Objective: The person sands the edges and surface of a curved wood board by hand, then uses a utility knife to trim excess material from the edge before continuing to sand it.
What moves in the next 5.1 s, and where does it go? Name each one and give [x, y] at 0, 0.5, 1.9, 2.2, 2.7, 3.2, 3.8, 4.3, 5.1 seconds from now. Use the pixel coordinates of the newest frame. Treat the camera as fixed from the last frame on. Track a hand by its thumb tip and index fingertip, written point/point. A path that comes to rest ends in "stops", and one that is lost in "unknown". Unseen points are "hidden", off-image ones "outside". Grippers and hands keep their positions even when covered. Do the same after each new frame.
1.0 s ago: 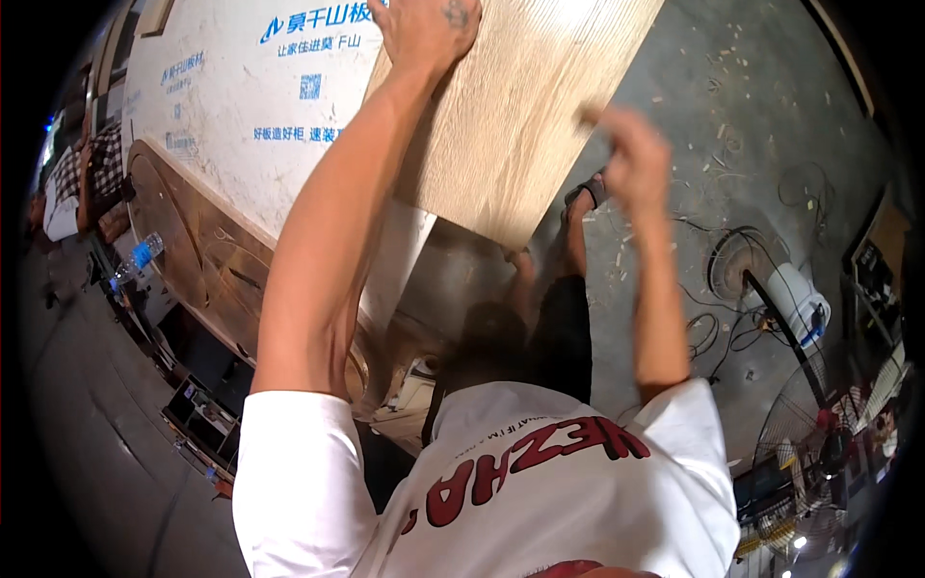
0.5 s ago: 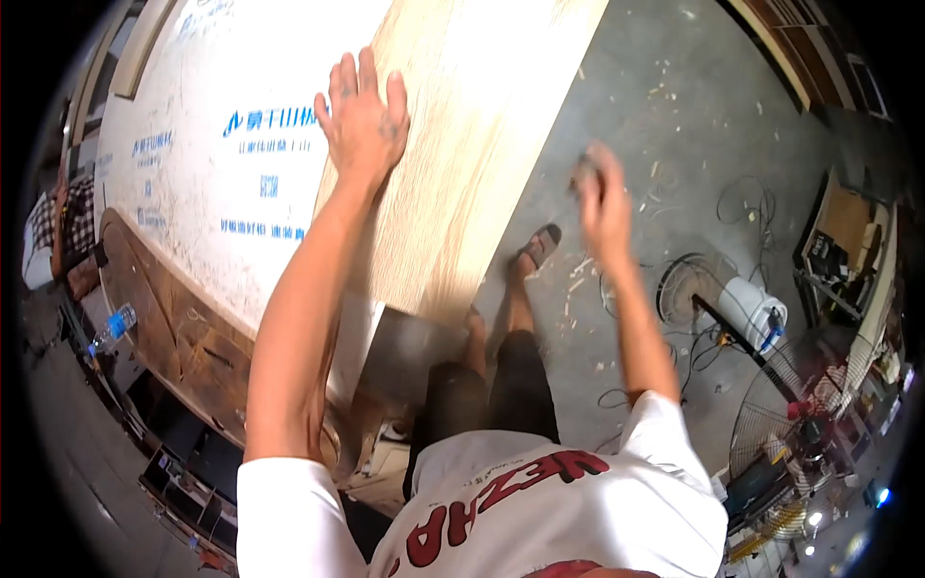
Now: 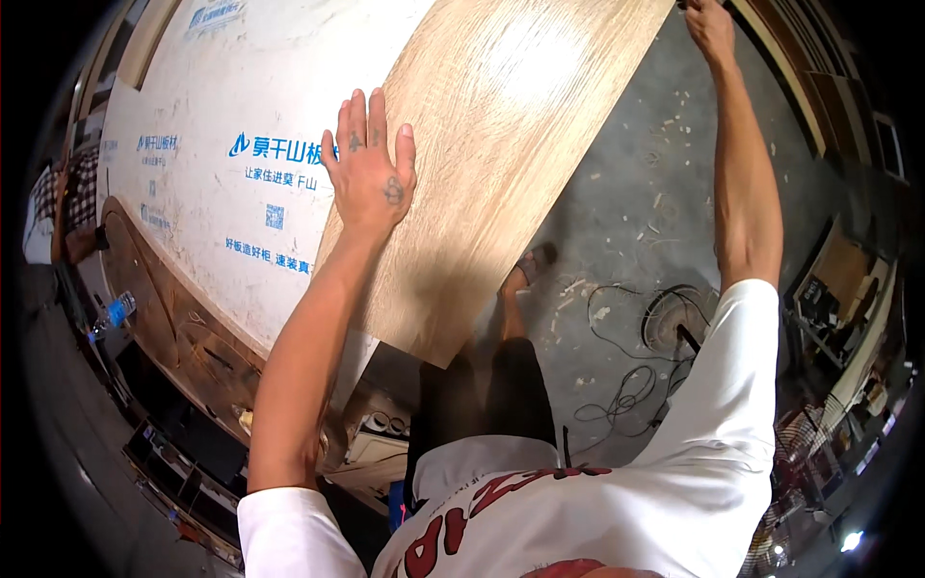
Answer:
curved light wood board: [499, 101] [491, 140] [489, 76] [492, 91] [429, 110] [451, 149] [515, 136] stops
yellow and black utility knife: hidden [522, 368] [634, 51] [664, 88] [592, 234] [697, 225] hidden hidden [724, 105]
small piece of sandpaper: [684, 4] hidden hidden hidden hidden hidden [669, 41] [663, 40] [666, 60]
left hand: [407, 130]/[375, 93] [419, 115]/[385, 74] [456, 316]/[442, 319] [413, 322]/[415, 304] [285, 200]/[298, 213] [510, 68]/[465, 44] [489, 58]/[446, 40] unknown
right hand: [690, 5]/outside [465, 358]/[446, 345] [610, 3]/[616, 21] [643, 44]/[646, 61] [585, 201]/[576, 205] [706, 168]/[695, 167] [680, 56]/[670, 38] [672, 54]/[665, 36] [679, 73]/[669, 55]

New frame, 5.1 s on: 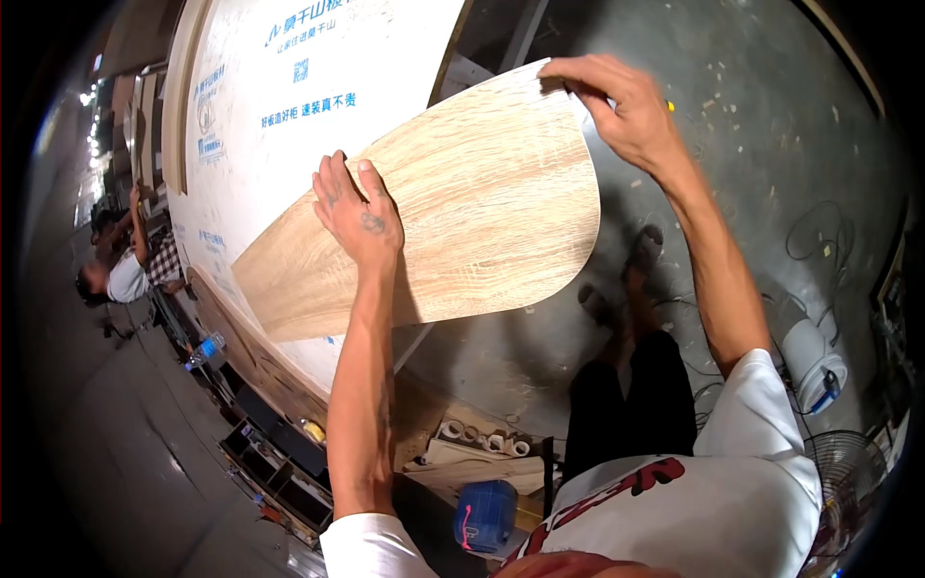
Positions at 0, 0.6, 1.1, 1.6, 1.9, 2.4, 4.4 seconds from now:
curved light wood board: [426, 217] [432, 200] [437, 210] [424, 220] [407, 221] [369, 246] [366, 264]
yellow and black utility knife: [665, 105] [672, 128] [651, 305] [571, 335] [531, 349] [606, 459] [562, 421]
small piece of sandpaper: [551, 79] [557, 76] [590, 228] hidden hidden hidden hidden
left hand: [368, 165]/[341, 155] [365, 158]/[336, 147] [402, 154]/[376, 118] [407, 153]/[381, 113] [402, 157]/[376, 121] [536, 294]/[555, 253] [355, 258]/[320, 245]
right hand: [578, 88]/[551, 70] [597, 100]/[563, 73] [609, 248]/[594, 223] [623, 218]/[624, 191] [479, 317]/[459, 307] [635, 446]/[644, 431] [549, 388]/[562, 383]

